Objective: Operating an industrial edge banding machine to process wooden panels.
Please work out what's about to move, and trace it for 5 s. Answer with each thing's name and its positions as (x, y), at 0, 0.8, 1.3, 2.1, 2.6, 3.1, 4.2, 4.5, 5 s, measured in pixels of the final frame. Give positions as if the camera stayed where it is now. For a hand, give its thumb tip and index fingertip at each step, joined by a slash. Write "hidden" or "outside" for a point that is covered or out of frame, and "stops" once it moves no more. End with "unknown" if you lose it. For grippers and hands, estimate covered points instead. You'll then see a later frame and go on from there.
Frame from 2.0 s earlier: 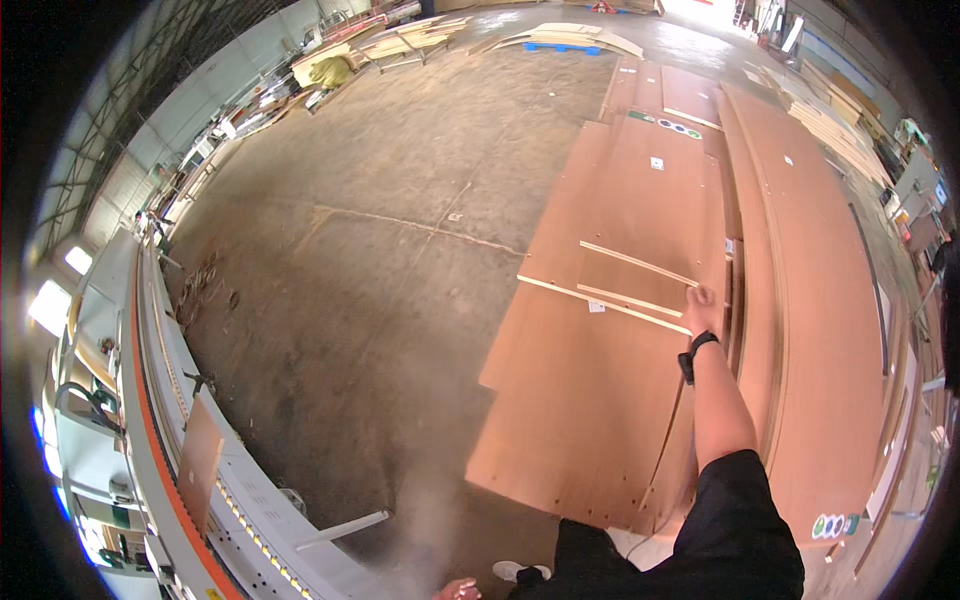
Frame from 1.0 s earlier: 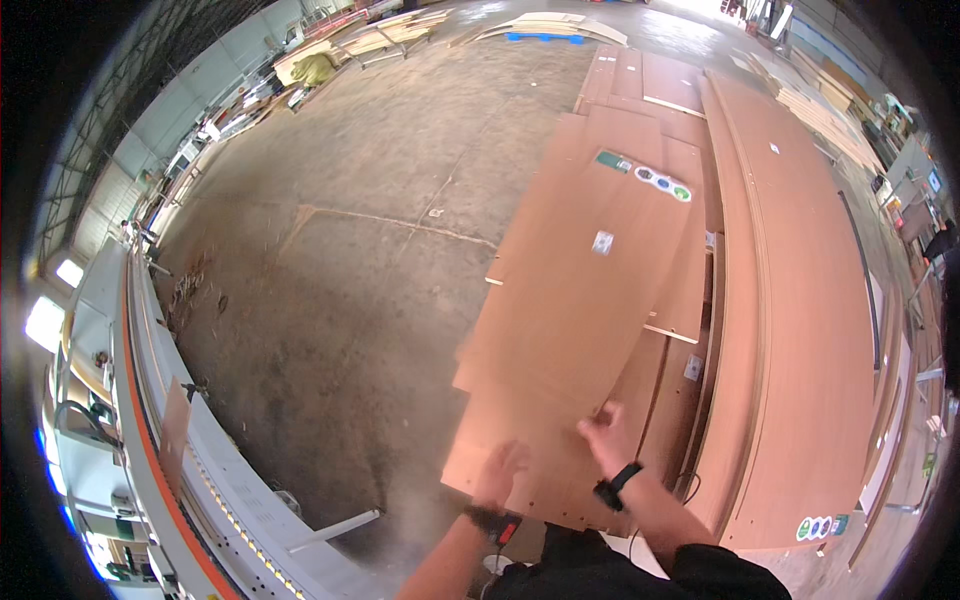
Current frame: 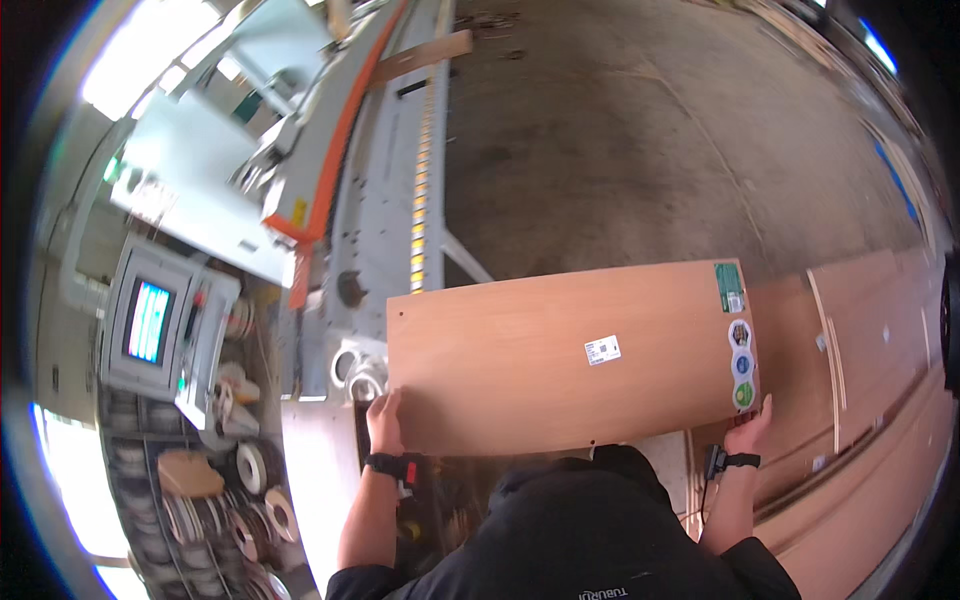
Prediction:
brown wooden panel with green and round stickers: (582, 357) (449, 343) (442, 351) (424, 343) (428, 348) (430, 344) (436, 344) (425, 347) (421, 310)
metal air blow gun with long nozzle and hose: hidden (207, 388) (202, 396) (436, 479) (349, 525) (371, 511) (352, 465) (363, 431) (364, 381)
left hand: (394, 389)/(401, 395) (263, 393)/(241, 391) (214, 400)/(203, 395) (439, 492)/(434, 497) (364, 522)/(368, 532) (388, 514)/(391, 520) (372, 459)/(377, 465) (379, 425)/(378, 418) (377, 378)/(379, 372)
right hand: (766, 389)/(748, 382) (625, 340)/(616, 347) (617, 347)/(614, 356) (598, 338)/(595, 351) (593, 334)/(595, 341) (585, 331)/(587, 343) (579, 345)/(575, 347) (567, 347)/(565, 349) (551, 298)/(550, 305)

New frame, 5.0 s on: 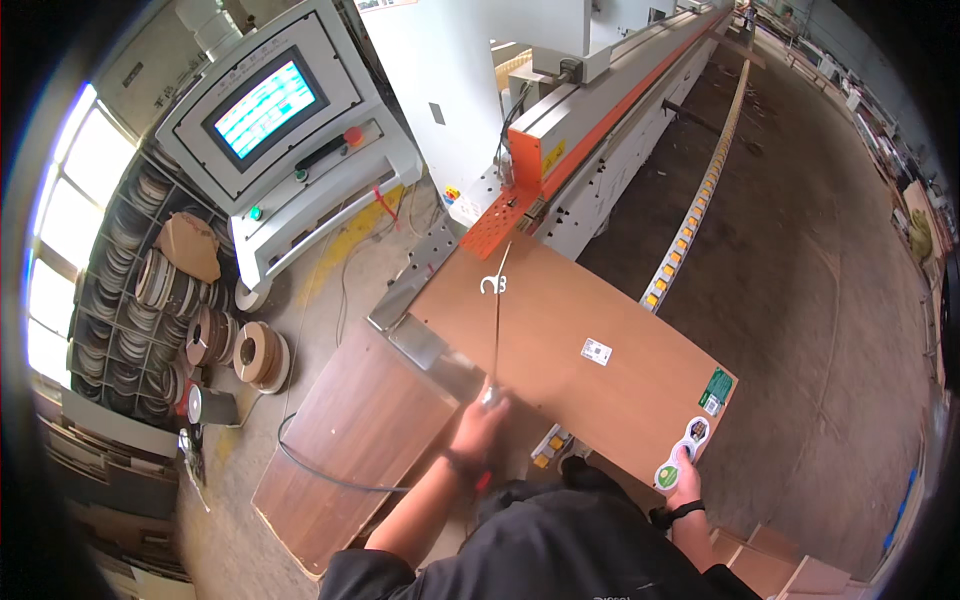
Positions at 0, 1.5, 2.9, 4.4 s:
brown wooden panel with green and round stickers: (576, 348) (735, 76) stops
metal air blow gun with long nozzle and hose: (492, 393) (264, 281) hidden (243, 270)
left hand: (506, 398)/(506, 386) (270, 268)/(264, 276) (439, 343)/(423, 335) (338, 197)/(338, 192)
right hand: (682, 445)/(673, 443) (676, 462)/(672, 465) (646, 470)/(643, 473) (648, 477)/(641, 484)

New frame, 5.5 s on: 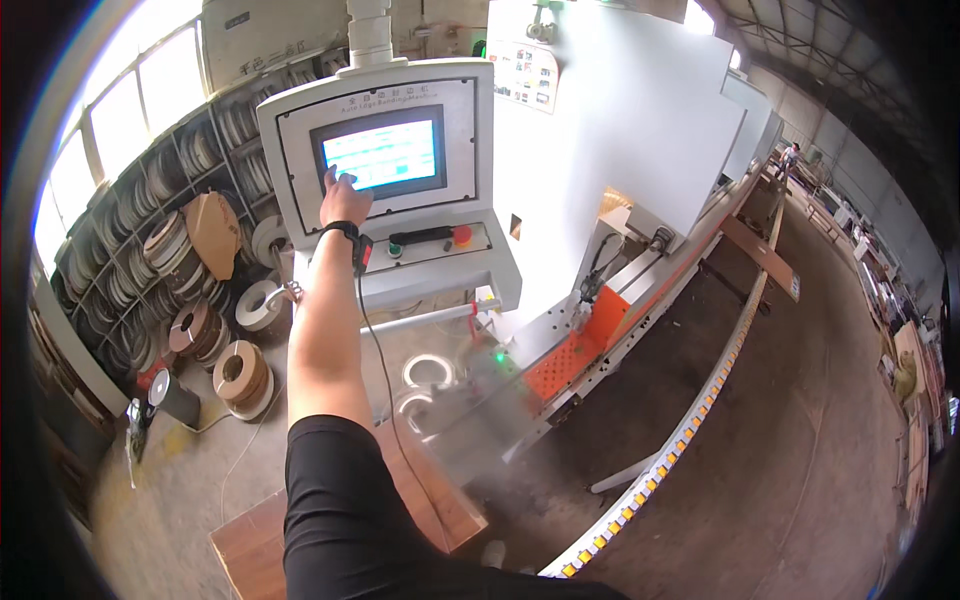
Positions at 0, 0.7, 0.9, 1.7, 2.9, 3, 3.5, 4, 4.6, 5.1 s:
left hand: (365, 187)/(352, 176) (499, 510)/(504, 498) (618, 574)/(614, 575) (776, 492)/(774, 489) (845, 317)/(845, 304) (846, 309)/(844, 298) (858, 292)/(855, 284) (856, 278)/(852, 268) (852, 249)/(854, 246) (852, 249)/(849, 246)
right hand: (623, 577)/(621, 581) (642, 577)/(638, 581) (655, 577)/(651, 580) outside (904, 408)/(902, 400) (906, 406)/(906, 392) (900, 353)/(903, 356) (898, 329)/(893, 323) (890, 295)/(889, 290) (880, 287)/(879, 287)

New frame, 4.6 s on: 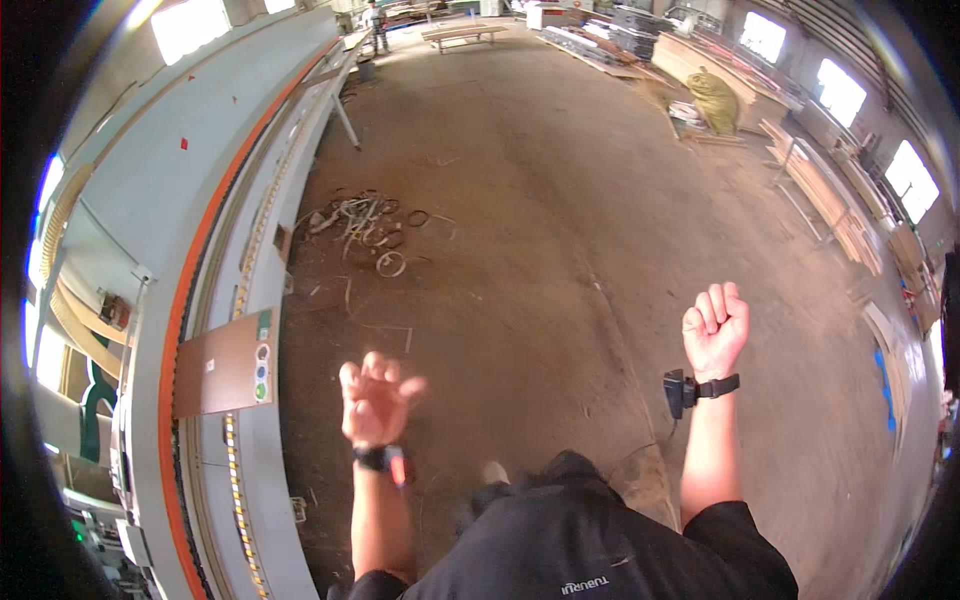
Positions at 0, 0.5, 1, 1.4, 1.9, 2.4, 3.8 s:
left hand: (348, 422)/(353, 359) (430, 198)/(423, 175) (446, 152)/(437, 156) (502, 115)/(503, 120) (425, 185)/(421, 188) (454, 150)/(453, 155) (428, 81)/(427, 85)
right hand: (750, 312)/(731, 277) (645, 171)/(638, 164) (595, 135)/(605, 137) (594, 220)/(597, 224) (567, 134)/(567, 138) (540, 131)/(541, 133) (488, 63)/(487, 66)

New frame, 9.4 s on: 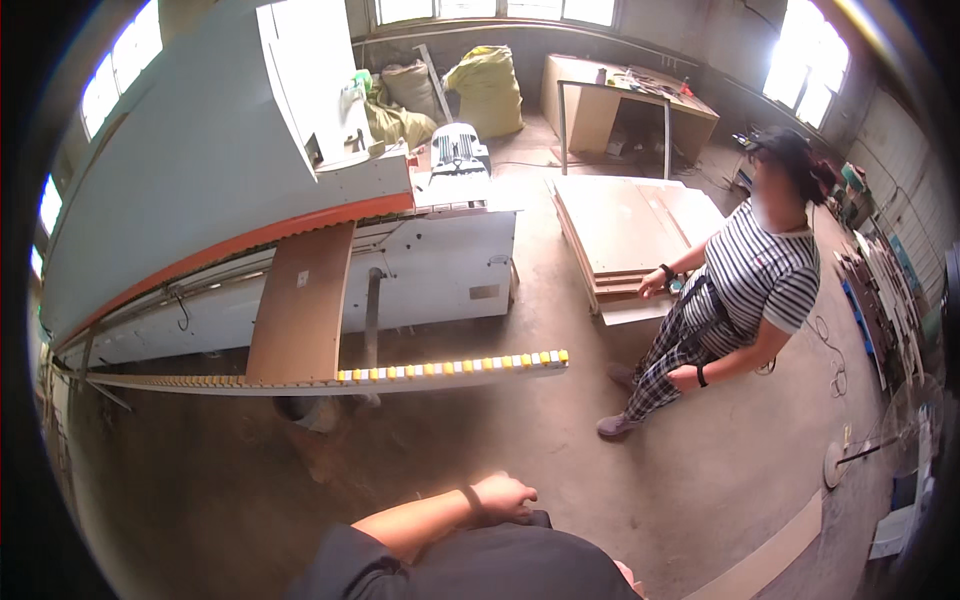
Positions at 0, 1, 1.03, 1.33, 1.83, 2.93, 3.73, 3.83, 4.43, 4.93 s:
left hand: (529, 510)/(531, 497) (606, 450)/(599, 441) (609, 450)/(602, 441) (589, 454)/(581, 447) (565, 446)/(557, 436) (582, 467)/(577, 459) (571, 477)/(570, 467) (572, 478)/(567, 470) (564, 473)/(560, 467) (496, 482)/(491, 482)
right hand: (609, 561)/(606, 561) (664, 473)/(659, 478) (663, 471)/(659, 477) (654, 452)/(649, 457) (650, 451)/(646, 457) (662, 499)/(656, 503) stops

